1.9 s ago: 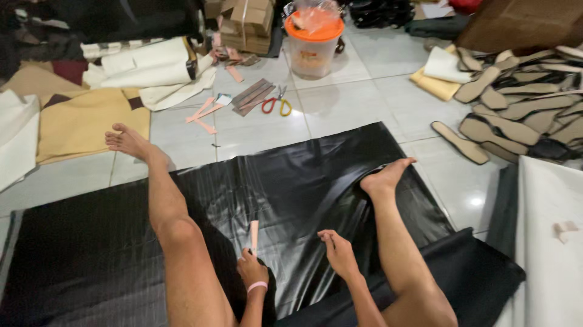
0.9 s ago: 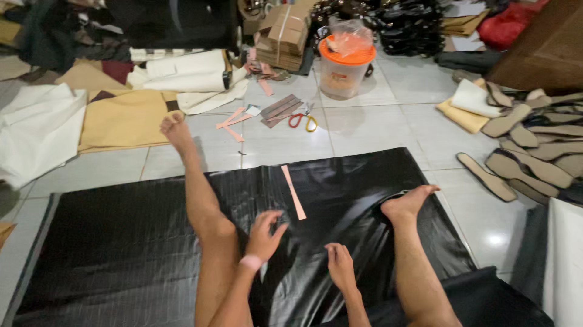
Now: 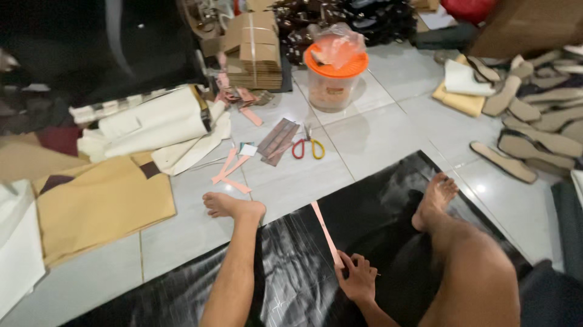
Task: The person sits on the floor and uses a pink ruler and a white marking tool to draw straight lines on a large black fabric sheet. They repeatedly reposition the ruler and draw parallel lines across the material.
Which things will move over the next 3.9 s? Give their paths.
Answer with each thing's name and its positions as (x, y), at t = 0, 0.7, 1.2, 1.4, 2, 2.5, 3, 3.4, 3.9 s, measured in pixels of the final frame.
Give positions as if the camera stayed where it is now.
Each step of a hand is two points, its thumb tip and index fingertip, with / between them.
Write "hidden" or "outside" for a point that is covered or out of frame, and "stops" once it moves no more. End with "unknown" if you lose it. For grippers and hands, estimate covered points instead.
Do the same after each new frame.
pink strip ruler: (327, 234) (320, 240) (319, 221) (311, 225) (303, 226) stops
thin marking tool: (376, 274) (366, 283) (363, 236) (358, 238) (352, 236) stops
left hand: (224, 179)/(209, 201) (197, 175)/(227, 152) (306, 242)/(292, 222) (307, 252)/(292, 222) (311, 258)/(293, 221) (311, 258)/(293, 221) (312, 258)/(295, 221) (312, 264)/(294, 219) (313, 265)/(294, 220)
right hand: (338, 266)/(341, 252) (330, 269)/(331, 258) (326, 257)/(322, 233) (327, 267)/(318, 243) (321, 269)/(312, 243) stops

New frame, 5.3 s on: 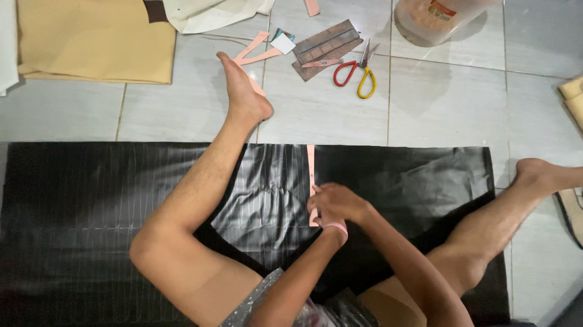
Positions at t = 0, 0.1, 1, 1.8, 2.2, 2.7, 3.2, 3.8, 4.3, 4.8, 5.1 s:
pink strip ruler: (312, 185) (313, 187) (313, 184) (311, 184) (303, 183) (317, 200) (321, 189) (319, 185) stops
thin marking tool: hidden hidden (323, 231) (316, 176) (331, 188) (349, 202) (367, 216) (368, 212) (368, 212) (368, 211) hidden
left hand: (318, 219)/(324, 194) (311, 217)/(318, 201) (313, 221)/(310, 179) (312, 221)/(308, 171) (313, 206)/(306, 187) (324, 178)/(322, 177) (321, 215)/(317, 178) (318, 212)/(314, 170) (318, 212)/(315, 171) (318, 219)/(313, 170) (331, 210)/(326, 199)
right hand: (318, 213)/(315, 209) (320, 188)/(316, 187) (331, 239)/(323, 235) (327, 181)/(320, 177) (358, 205)/(351, 201) (340, 225)/(343, 213) (321, 230)/(325, 202) (323, 228)/(324, 203) (324, 228)/(323, 202) (324, 228)/(324, 203) (349, 181)/(345, 180)

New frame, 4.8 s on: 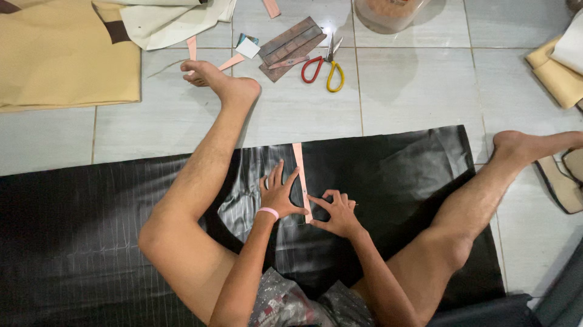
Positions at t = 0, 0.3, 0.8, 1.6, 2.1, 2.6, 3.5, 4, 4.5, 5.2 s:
thin marking tool: (355, 204) hidden hidden hidden (324, 207) (315, 189) (363, 209) (363, 206) (362, 206) hidden
left hand: (307, 217)/(297, 169) (321, 207)/(315, 196) (315, 213)/(318, 192) (313, 218)/(302, 171) (311, 216)/(301, 175) (308, 216)/(299, 177) (314, 214)/(304, 173) (315, 215)/(306, 172) (315, 214)/(307, 171) (330, 204)/(320, 201)
right hand: (314, 226)/(313, 201) (333, 177)/(329, 176) (312, 213)/(308, 213) (320, 190)/(312, 180) (331, 210)/(324, 206) (324, 191)/(318, 190) (320, 225)/(320, 200) (320, 226)/(319, 200) (318, 225)/(318, 199) (310, 213)/(313, 212)

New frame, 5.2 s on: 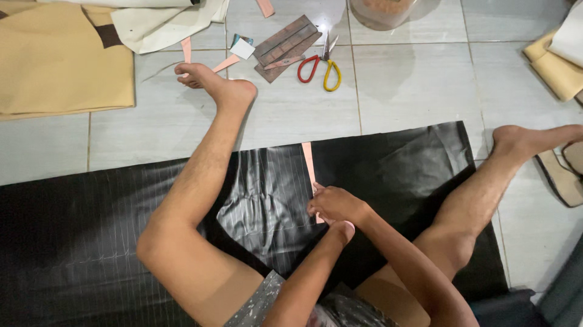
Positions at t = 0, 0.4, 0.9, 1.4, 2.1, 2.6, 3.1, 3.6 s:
thin marking tool: hidden hidden hidden (336, 218) (360, 210) (376, 205) stops
left hand: (330, 204)/(320, 201) (327, 203)/(326, 189) (321, 216)/(313, 176) (322, 214)/(312, 175) (328, 218)/(319, 175) (326, 213)/(318, 172) (326, 214)/(318, 171) (325, 209)/(321, 185)
right hand: (310, 213)/(313, 212) (320, 155)/(312, 154) (330, 185)/(322, 176) (347, 218)/(336, 215) (336, 211)/(338, 192) (331, 224)/(331, 196) (330, 224)/(330, 197) (334, 218)/(336, 191)

